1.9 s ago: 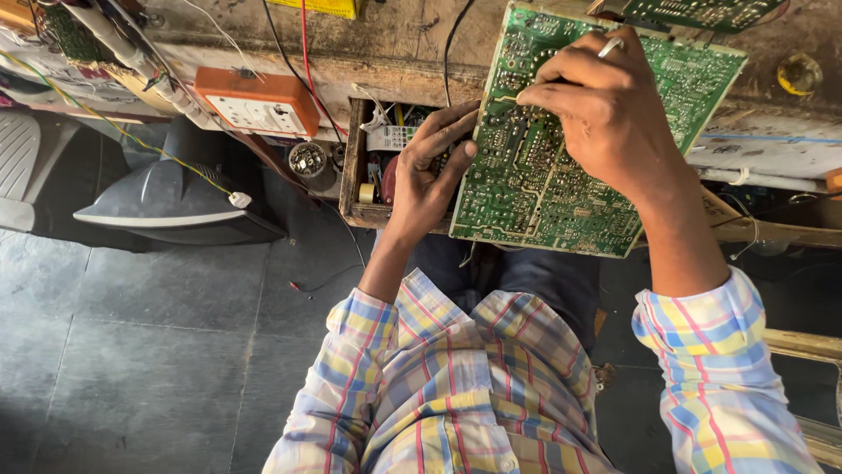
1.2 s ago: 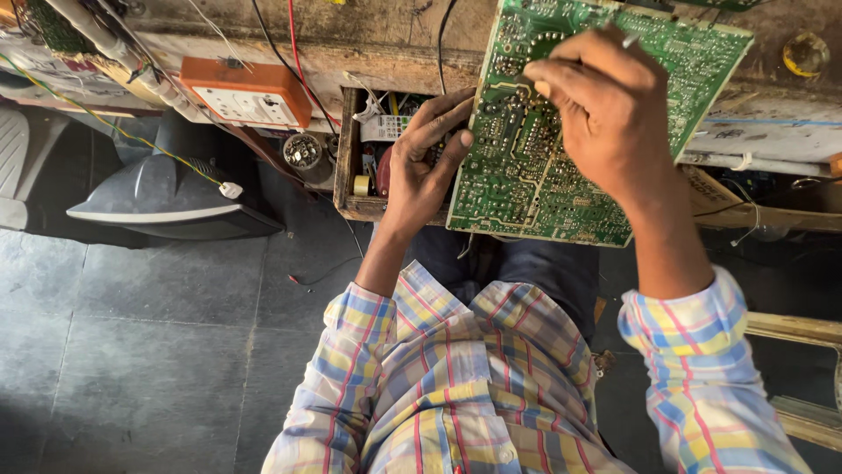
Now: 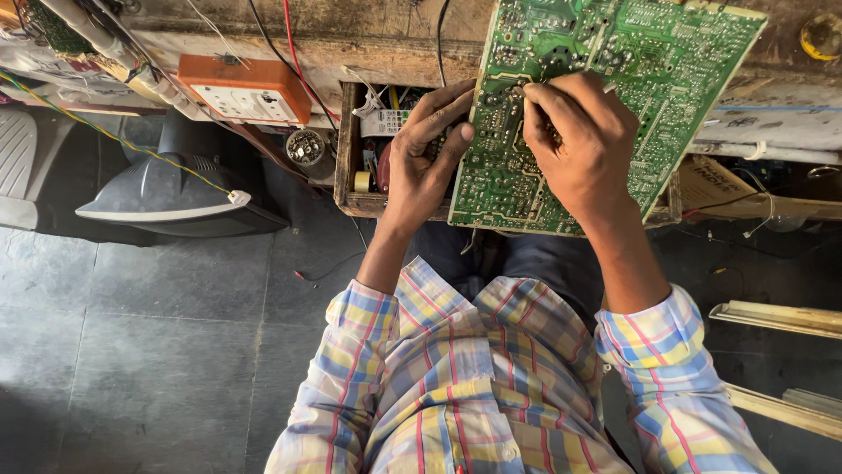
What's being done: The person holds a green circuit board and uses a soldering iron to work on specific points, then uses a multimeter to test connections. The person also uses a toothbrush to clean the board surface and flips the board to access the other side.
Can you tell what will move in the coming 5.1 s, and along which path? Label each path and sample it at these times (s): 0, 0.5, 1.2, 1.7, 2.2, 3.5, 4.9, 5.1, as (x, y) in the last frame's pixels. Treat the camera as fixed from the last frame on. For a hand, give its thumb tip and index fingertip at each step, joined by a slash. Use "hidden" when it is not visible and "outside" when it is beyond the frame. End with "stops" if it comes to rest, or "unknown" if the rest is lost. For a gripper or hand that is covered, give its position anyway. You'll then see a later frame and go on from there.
orange-handled blade cutter: (550, 129) (552, 124) (547, 127) (549, 127) (555, 133) (553, 128) (634, 201) (583, 150)
right hand: (530, 100)/(532, 91) (535, 99)/(536, 88) (532, 102)/(534, 94) (529, 99)/(534, 95) (527, 104)/(531, 94) (526, 99)/(530, 90) (636, 160)/(646, 150) (552, 121)/(557, 108)

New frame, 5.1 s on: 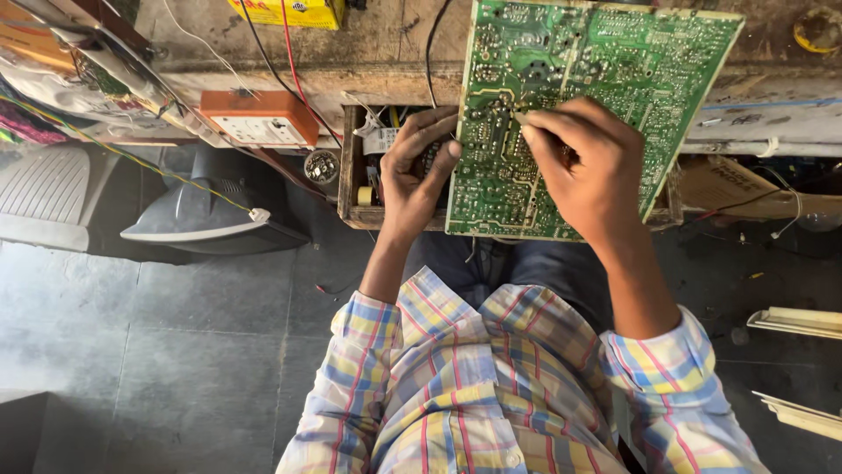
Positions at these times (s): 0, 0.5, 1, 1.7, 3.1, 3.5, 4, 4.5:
large green circuit board: (576, 121) (575, 119) (575, 117) (577, 116) (557, 131) stops
orange-handled blade cutter: (559, 150) (545, 141) (531, 132) (535, 138) outside outside hidden hidden
left hand: (460, 146)/(458, 115) (460, 148)/(459, 117) (459, 147)/(458, 118) (460, 148)/(460, 117) (429, 145)/(431, 170) (439, 146)/(412, 145) (433, 151)/(403, 145) (432, 149)/(405, 143)
right hand: (528, 124)/(531, 112) (516, 103)/(519, 96) (507, 111)/(512, 106) (512, 108)/(514, 102) outside outside outside outside

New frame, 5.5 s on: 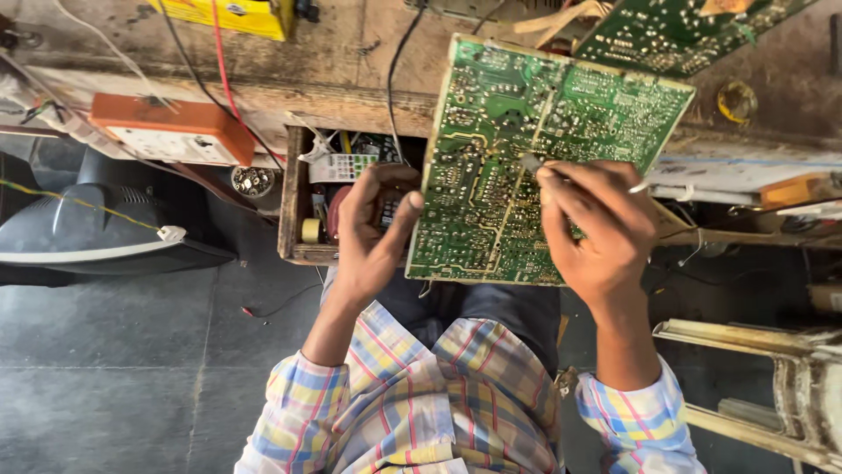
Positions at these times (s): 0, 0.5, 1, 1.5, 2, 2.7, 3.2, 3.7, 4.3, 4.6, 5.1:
orange-handled blade cutter: (559, 184) (547, 178) (546, 175) (547, 170) (566, 186) (556, 172) stops
right hand: (552, 185)/(549, 172) (513, 183)/(502, 167) (508, 179)/(499, 169) (514, 178)/(504, 161) (523, 177)/(516, 159) (524, 175)/(507, 157) (517, 173)/(499, 156) (515, 173)/(516, 159) (512, 181)/(487, 169) stops

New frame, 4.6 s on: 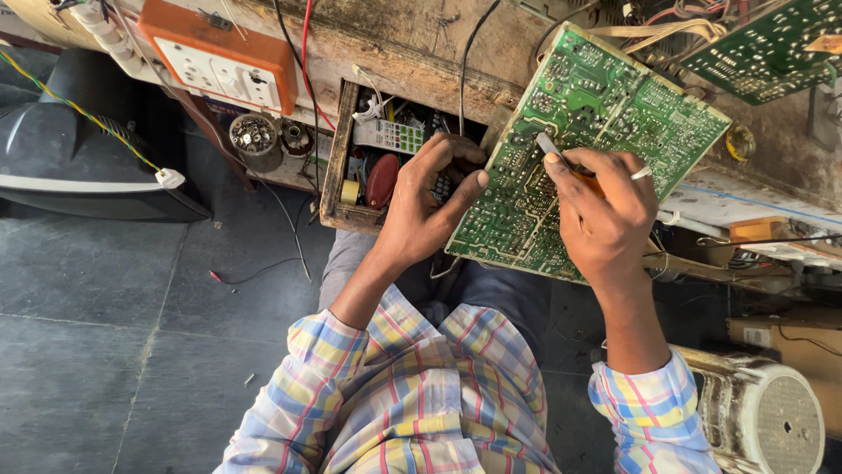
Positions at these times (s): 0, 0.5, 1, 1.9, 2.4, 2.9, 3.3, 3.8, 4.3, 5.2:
large green circuit board: (580, 159) (580, 161) (581, 161) (586, 175) (579, 179) (584, 183) (588, 174) stops
orange-handled blade cutter: (581, 176) (585, 177) (583, 174) (721, 177) (782, 177) stops
black-handled soldering iron: hidden hidden hidden hidden hidden outside (840, 211) (803, 198) (797, 196) (791, 192)
left hand: (487, 176)/(477, 160) (486, 177)/(478, 161) (487, 177)/(480, 161) (508, 122)/(512, 95) (500, 132)/(510, 100) (516, 141)/(525, 97) (515, 136)/(523, 94) (513, 136)/(522, 95) stops
right hand: (562, 174)/(547, 154) (567, 173)/(554, 156) (565, 173)/(551, 155) outside outside outside outside outside/(823, 220) (832, 212)/(821, 218) (820, 213)/(821, 214)

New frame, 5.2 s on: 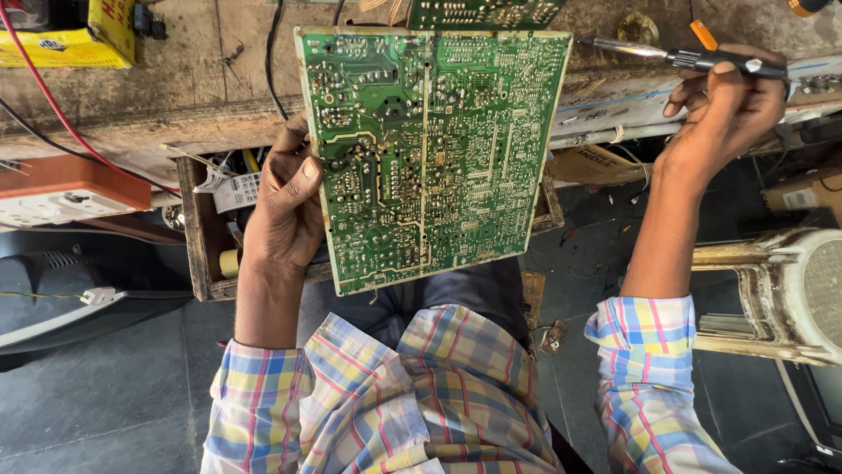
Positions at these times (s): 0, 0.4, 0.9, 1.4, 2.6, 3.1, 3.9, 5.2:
large green circuit board: (429, 158) (428, 157) (428, 156) (427, 154) (408, 153) stops
black-handled soldering iron: (687, 58) (683, 57) (683, 57) (684, 66) (488, 139) (488, 140) stops
right hand: (723, 68)/(727, 67) (728, 62)/(730, 70) (729, 54)/(713, 74) (736, 69)/(718, 75) (532, 141)/(538, 130) (531, 143)/(536, 132) stops

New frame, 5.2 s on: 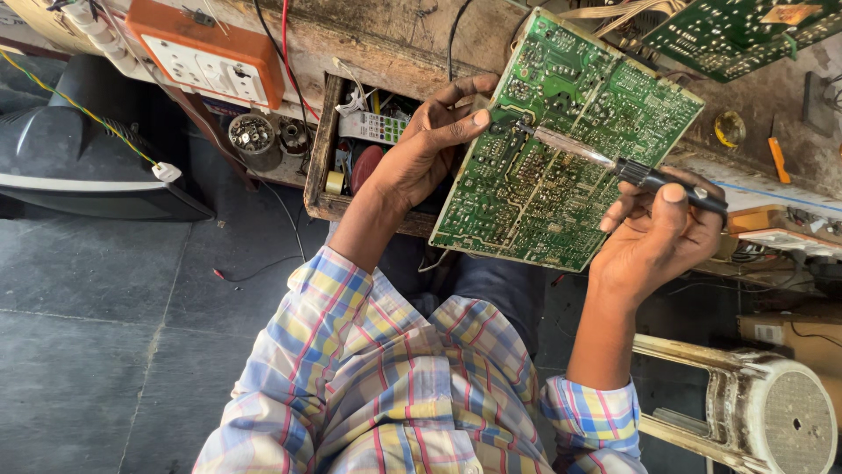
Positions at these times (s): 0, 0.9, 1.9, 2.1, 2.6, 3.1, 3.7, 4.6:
large green circuit board: (559, 146) (562, 145) (564, 144) (564, 144) (562, 143) (564, 145) (568, 143) (577, 153)
black-handled soldering iron: (629, 170) (632, 168) (633, 172) (633, 172) (633, 169) (633, 169) (658, 182) (631, 201)
left hand: (484, 120)/(492, 83) (485, 120)/(493, 83) (485, 119)/(493, 82) (485, 119)/(493, 82) (485, 118)/(493, 82) (485, 118)/(493, 82) (483, 114)/(494, 77) (463, 99)/(481, 75)
right hand: (674, 187)/(676, 179) (679, 185)/(679, 177) (679, 187)/(679, 180) (678, 187)/(679, 179) (679, 184)/(679, 180) (678, 184)/(682, 179) (704, 202)/(695, 199) (671, 221)/(666, 224)

